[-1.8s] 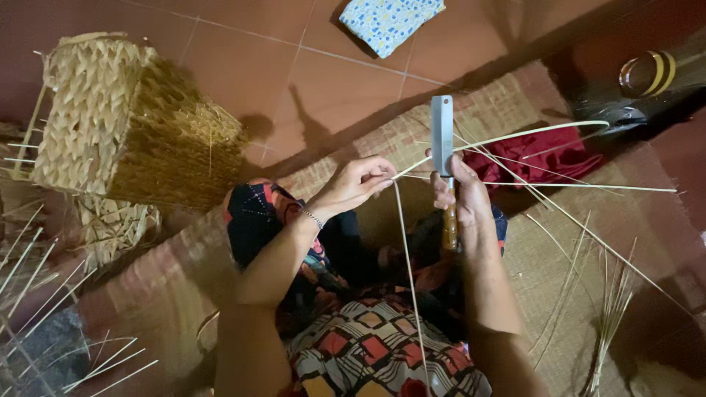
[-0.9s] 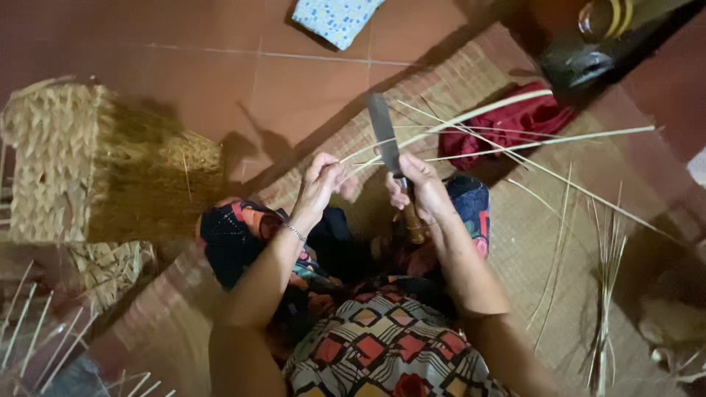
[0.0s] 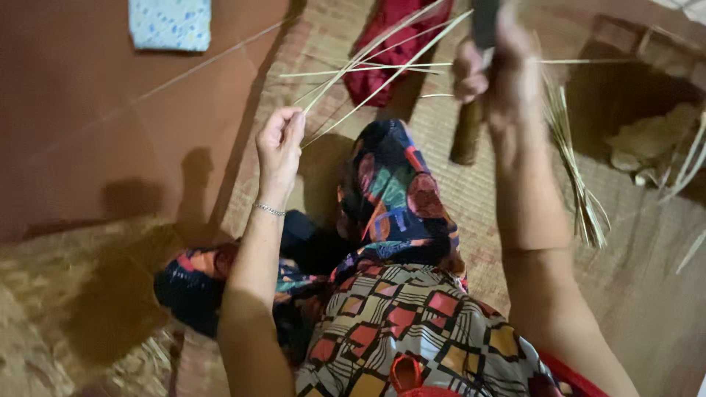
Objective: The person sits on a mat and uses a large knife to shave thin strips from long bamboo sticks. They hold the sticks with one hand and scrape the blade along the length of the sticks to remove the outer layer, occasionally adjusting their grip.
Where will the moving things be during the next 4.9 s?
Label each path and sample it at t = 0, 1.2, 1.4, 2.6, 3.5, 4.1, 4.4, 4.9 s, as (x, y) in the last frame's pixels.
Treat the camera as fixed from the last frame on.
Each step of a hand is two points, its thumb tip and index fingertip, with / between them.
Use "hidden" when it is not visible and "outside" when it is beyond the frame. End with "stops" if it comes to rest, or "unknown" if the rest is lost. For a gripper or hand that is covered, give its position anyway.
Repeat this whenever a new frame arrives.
large knife with wooden handle: (479, 61) (408, 155) (418, 151) (339, 143) (321, 138) (307, 135) (286, 167) (329, 119)
long pale bamboo strip: (397, 30) (473, 92) (475, 70) (395, 60) (353, 65) (339, 63) (304, 109) (282, 139)
thin curved bamboo sliver: (392, 46) (510, 78) (483, 82) (330, 156) stops
left hand: (299, 120)/(303, 120) (306, 141)/(305, 140) (298, 140)/(300, 140) (237, 169)/(239, 165) (225, 187)/(226, 187) (204, 220)/(196, 209) (248, 187)/(248, 186) (215, 226)/(216, 224)
right hand: (509, 20)/(477, 41) (409, 148)/(399, 136) (420, 138)/(409, 127) (336, 138)/(327, 116) (319, 138)/(311, 118) (302, 135)/(300, 116) (283, 166)/(277, 149) (327, 117)/(320, 101)

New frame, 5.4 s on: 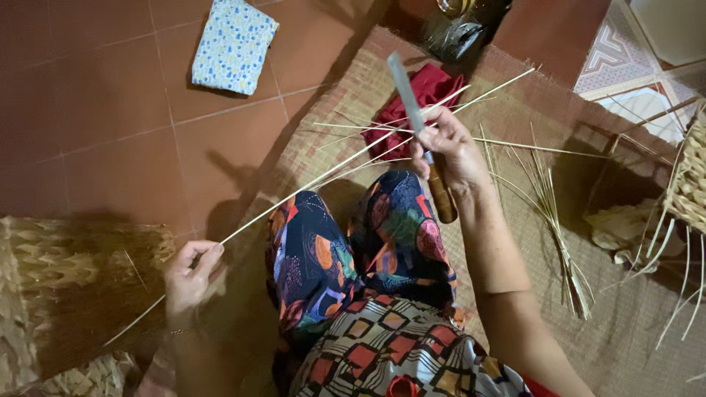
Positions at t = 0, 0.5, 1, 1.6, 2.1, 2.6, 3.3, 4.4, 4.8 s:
large knife with wooden handle: (421, 137) (493, 110) (362, 183) (366, 178) (391, 161) (366, 182) (435, 138) (369, 184) (404, 160)
long pale bamboo strip: (287, 200) (226, 211) (316, 165) (357, 162) (358, 159) (347, 175) (314, 188) (326, 183) (301, 189)
left hand: (215, 248)/(215, 248) (206, 242)/(206, 237) (302, 187)/(304, 187) (308, 193)/(310, 192) (273, 205)/(272, 205) (321, 191)/(321, 190) (281, 208)/(282, 207) (326, 183)/(328, 179) (303, 185)/(305, 182)
right hand: (424, 132)/(421, 120) (492, 100)/(491, 96) (362, 177)/(349, 152) (364, 172)/(358, 162) (388, 158)/(384, 147) (366, 175)/(362, 166) (438, 137)/(436, 126) (369, 176)/(361, 167) (407, 153)/(401, 146)

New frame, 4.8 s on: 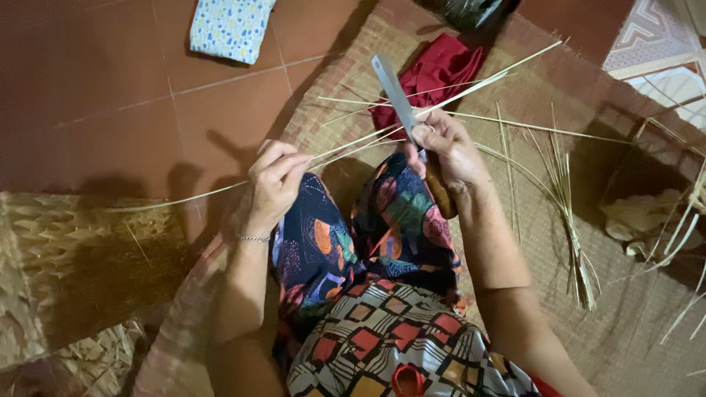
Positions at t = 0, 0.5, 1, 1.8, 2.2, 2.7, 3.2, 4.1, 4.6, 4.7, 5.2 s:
large knife with wooden handle: (414, 136) (472, 106) (434, 136) (353, 148) (348, 157) (401, 122) (376, 144) (492, 101) (536, 124) (531, 132) (496, 145)
long pale bamboo strip: (303, 164) (288, 158) (142, 148) (403, 90) (392, 98) (394, 108) (384, 119) (336, 142) (349, 101) (372, 100) (421, 105)
long pale bamboo strip: (441, 105) (441, 105) (441, 105) (441, 105) (441, 105) (441, 105) (441, 105) (441, 105) (441, 105) (441, 105) (450, 90)
left hand: (306, 160)/(308, 156) (282, 159)/(283, 155) (214, 129)/(206, 122) (299, 144)/(294, 137) (319, 152)/(320, 152) (284, 168)/(285, 169) (329, 150)/(331, 149) (283, 162)/(284, 162) (350, 111)/(349, 109) (372, 109)/(370, 111) (402, 123)/(401, 124)
right hand: (418, 128)/(411, 120) (483, 95)/(475, 92) (438, 130)/(421, 113) (356, 143)/(348, 127) (347, 152)/(345, 144) (404, 118)/(401, 108) (380, 136)/(377, 126) (500, 100)/(501, 93) (541, 120)/(557, 91) (535, 126)/(557, 98) (503, 131)/(496, 118)

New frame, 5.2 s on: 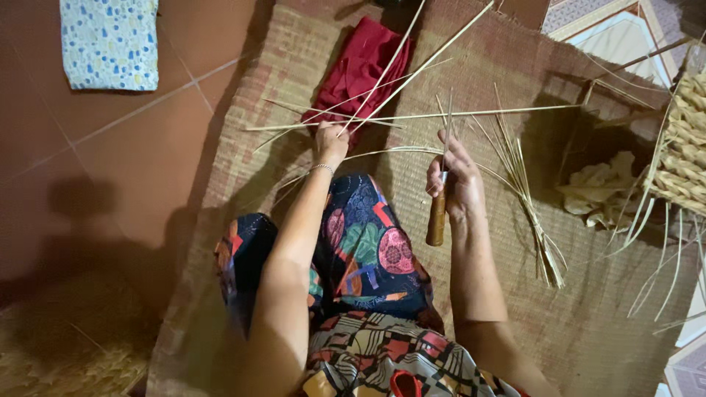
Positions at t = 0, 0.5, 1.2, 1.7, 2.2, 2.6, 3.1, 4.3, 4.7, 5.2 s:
large knife with wooden handle: (443, 165) (405, 174) (371, 193) (428, 162) (438, 173) (308, 234) (327, 208) (430, 156) (460, 133) (459, 163)
long pale bamboo strip: (362, 107) (338, 132) (254, 185) (179, 153) (155, 199) (234, 172) (245, 169) (125, 179) (111, 175) (165, 179)
long pale bamboo strip: (386, 101) (372, 148) (294, 274) (254, 299) (176, 278) (300, 265) (299, 266) (306, 285) (286, 284) (236, 241)
left hand: (346, 132)/(345, 132) (329, 145)/(329, 140) (224, 244)/(228, 238) (175, 265)/(174, 257) (195, 236)/(193, 227) (251, 242)/(253, 233) (248, 252)/(249, 242) (189, 269)/(189, 257) (177, 268)/(176, 257) (209, 233)/(210, 222)
right hand: (448, 153)/(440, 132) (406, 172)/(391, 138) (370, 190)/(363, 168) (432, 159)/(427, 136) (438, 178)/(429, 139) (306, 238)/(289, 195) (328, 214)/(317, 182) (432, 162)/(421, 122) (463, 136)/(455, 106) (462, 164)/(459, 124)

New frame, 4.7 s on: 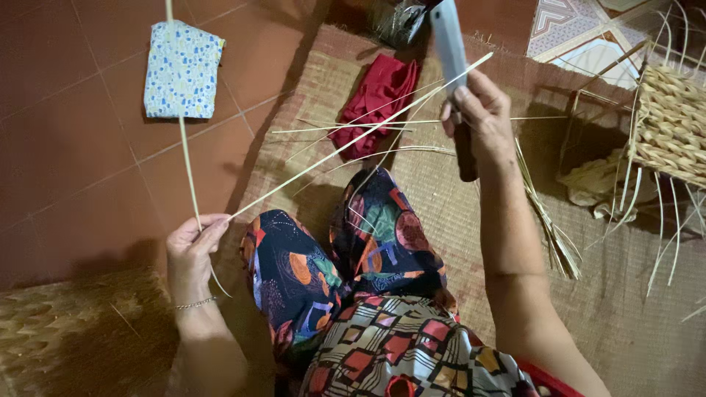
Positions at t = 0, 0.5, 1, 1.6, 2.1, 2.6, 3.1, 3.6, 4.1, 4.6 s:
large knife with wooden handle: (457, 88) (459, 117) (341, 178) (400, 126) (380, 148) (461, 105) (422, 144) (322, 178) (341, 164) (328, 188)
long pale bamboo strip: (184, 138) (224, 142) (291, 128) (230, 147) (313, 124) (273, 143) (236, 157) (185, 178) (375, 119) (335, 100)
long pale bamboo strip: (325, 158) (298, 132) (347, 130) (347, 136) (334, 156) (289, 179) (258, 170) (213, 157) (352, 112) (357, 103)
left hand: (223, 225)/(223, 217) (252, 192)/(253, 185) (305, 185)/(308, 182) (249, 217)/(251, 212) (283, 201)/(287, 194) (244, 208)/(245, 199) (154, 136)/(159, 138) (193, 173)/(198, 159) (295, 191)/(302, 183) (304, 180)/(305, 177)
right hand: (459, 87)/(450, 69) (461, 113)/(456, 88) (341, 174)/(321, 152) (402, 124)/(389, 96) (382, 141)/(370, 113) (467, 99)/(461, 69) (422, 128)/(405, 120) (325, 177)/(299, 151) (339, 160)/(321, 133) (327, 181)/(314, 165)

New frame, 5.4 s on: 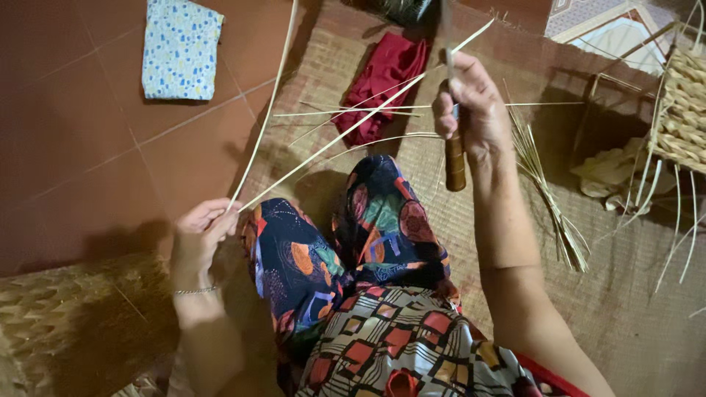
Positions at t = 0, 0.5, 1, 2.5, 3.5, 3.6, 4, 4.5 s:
large knife with wooden handle: (451, 92) (512, 102) (336, 171) (488, 88) (354, 169) (373, 156) (461, 115) (578, 95)
long pale bamboo strip: (270, 105) (252, 99) (364, 81) (295, 140) (352, 146) (346, 146) (353, 135) (364, 68)
long pale bamboo strip: (353, 128) (297, 128) (380, 79) (295, 142) (354, 147) (348, 147) (355, 136) (363, 71)
left hand: (234, 214)/(237, 206) (222, 206)/(223, 197) (297, 180)/(300, 169) (243, 197)/(245, 185) (310, 171)/(311, 165) (304, 173)/(306, 167) (291, 160)/(293, 155) (335, 80)/(337, 76)
right hand: (454, 83)/(449, 60) (525, 64)/(526, 44) (338, 163)/(321, 143) (488, 75)/(478, 54) (354, 158)/(341, 149) (371, 149)/(358, 141) (467, 104)/(458, 91) (584, 88)/(584, 77)

